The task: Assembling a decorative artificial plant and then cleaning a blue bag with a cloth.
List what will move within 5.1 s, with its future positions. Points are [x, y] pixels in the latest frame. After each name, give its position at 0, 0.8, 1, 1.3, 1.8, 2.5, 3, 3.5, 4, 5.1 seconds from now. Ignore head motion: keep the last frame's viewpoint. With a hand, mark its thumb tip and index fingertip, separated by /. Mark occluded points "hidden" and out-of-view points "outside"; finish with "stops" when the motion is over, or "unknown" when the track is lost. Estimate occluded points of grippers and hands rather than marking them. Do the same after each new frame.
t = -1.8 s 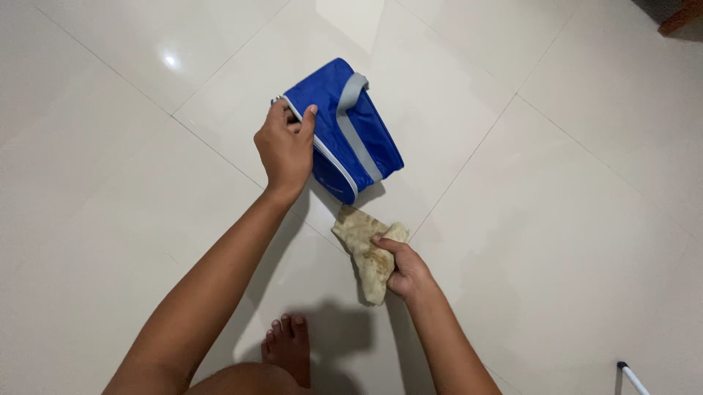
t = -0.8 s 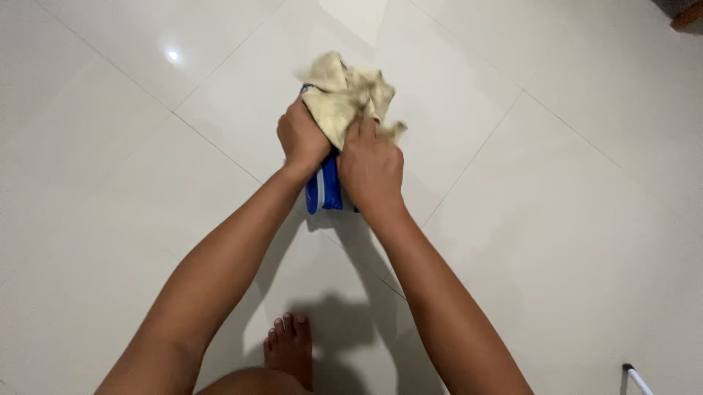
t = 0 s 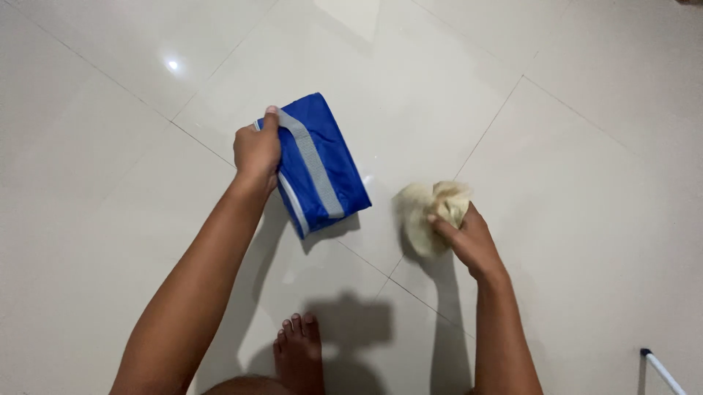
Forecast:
blue bag with gray strap: [314, 166] [344, 136] [359, 138] [359, 172] [347, 136] [333, 126] [335, 122] [320, 135] [357, 157] [344, 150]
stained beige cloth: [431, 215] [404, 148] [415, 168] [380, 111] [370, 137] [448, 178] [357, 176] [406, 202] [379, 91] [362, 52]
left hand: [276, 106]/[282, 130] [356, 169]/[356, 145] [360, 164]/[363, 149] [359, 167]/[361, 154] [358, 172]/[354, 166] [334, 169]/[328, 161] [332, 175]/[330, 169] [269, 135]/[270, 157] [298, 151]/[309, 161] [318, 122]/[321, 138]
right hand: [431, 220]/[434, 213] [379, 150]/[391, 153] [409, 145]/[409, 152] [376, 165]/[382, 149] [367, 172]/[375, 164] [474, 162]/[459, 155] [354, 215]/[353, 202] [438, 193]/[416, 187] [363, 117]/[358, 86] [358, 81]/[359, 51]

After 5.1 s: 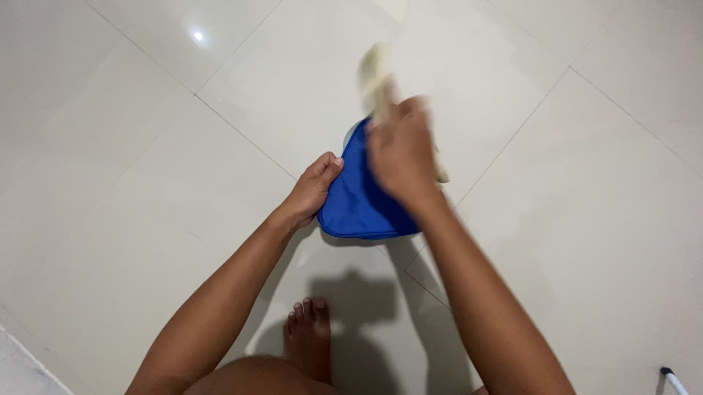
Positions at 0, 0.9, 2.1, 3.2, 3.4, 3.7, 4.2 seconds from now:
blue bag with gray strap: [365, 189] [360, 184] [380, 177] [404, 170] [397, 163] [399, 168] [390, 157]
stained beige cloth: [387, 101] [421, 201] [507, 214] [435, 221] [411, 163] [417, 201] [382, 171]
left hand: [340, 160]/[342, 176] [343, 161]/[339, 162] [345, 175]/[356, 162] [401, 167]/[403, 161] [416, 189]/[404, 169] [405, 182]/[399, 170] [392, 159]/[386, 157]
right hand: [381, 131]/[384, 99] [372, 219]/[356, 193] [497, 181]/[486, 193] [440, 215]/[430, 201] [415, 187]/[422, 159] [406, 195]/[430, 187] [376, 192]/[389, 176]

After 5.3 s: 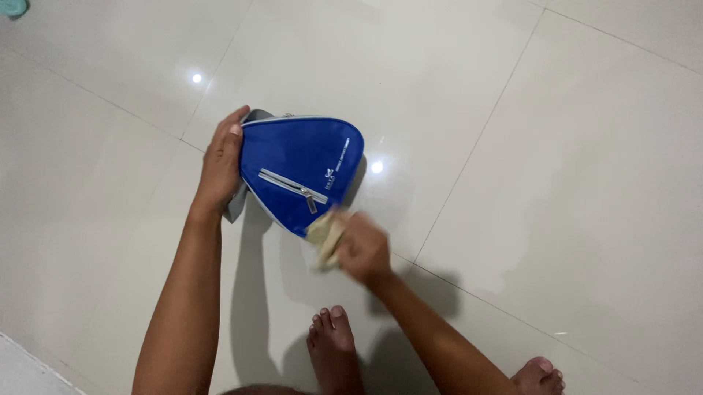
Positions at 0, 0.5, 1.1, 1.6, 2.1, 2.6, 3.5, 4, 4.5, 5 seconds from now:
blue bag with gray strap: [299, 171] [333, 180] [343, 168] [262, 202] [271, 177] [291, 148] [251, 127] [272, 128] [298, 140] [285, 155]
stained beige cloth: [327, 236] [288, 317] [482, 169] [358, 227] [337, 208] [360, 202] [302, 150] [347, 196] [362, 164] [318, 202]
left hand: [235, 121]/[249, 108] [295, 128]/[304, 128] [308, 165]/[309, 158] [220, 179]/[226, 180] [227, 179]/[210, 173] [274, 191]/[282, 209] [242, 166]/[262, 170] [251, 156]/[267, 175] [271, 156]/[276, 161] [251, 171]/[270, 168]
right hand: [345, 230]/[335, 210] [308, 311]/[293, 293] [490, 159]/[509, 138] [340, 213]/[338, 192] [321, 199]/[324, 201] [344, 175]/[349, 183] [325, 204]/[297, 166] [337, 167]/[345, 153] [332, 113]/[347, 128] [309, 244]/[301, 223]

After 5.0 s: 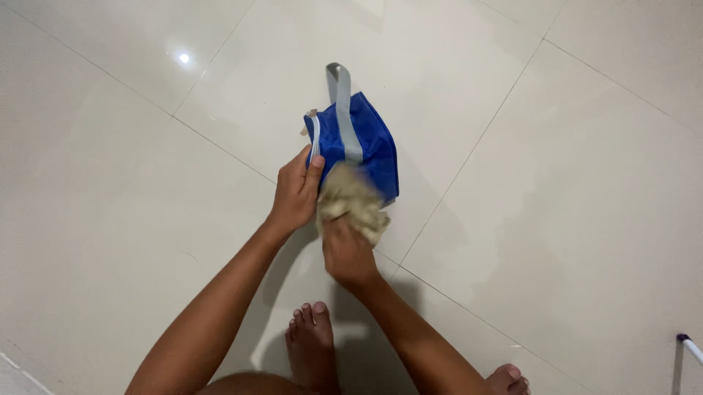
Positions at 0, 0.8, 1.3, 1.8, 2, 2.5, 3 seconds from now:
blue bag with gray strap: [353, 150] [355, 194] [326, 167] [305, 185] [312, 183] [341, 157] [343, 157]
stained beige cloth: [351, 203] [422, 223] [360, 229] [355, 280] [382, 235] [398, 232] [392, 204]
left hand: [321, 154]/[330, 158] [314, 246]/[318, 231] [230, 152]/[235, 148] [279, 192]/[268, 168] [289, 205]/[282, 189] [314, 162]/[309, 175] [314, 159]/[312, 191]
right hand: [331, 240]/[329, 218] [408, 176]/[402, 177] [343, 216]/[368, 181] [336, 266]/[340, 259] [372, 228]/[384, 209] [410, 226]/[418, 202] [367, 252]/[369, 216]

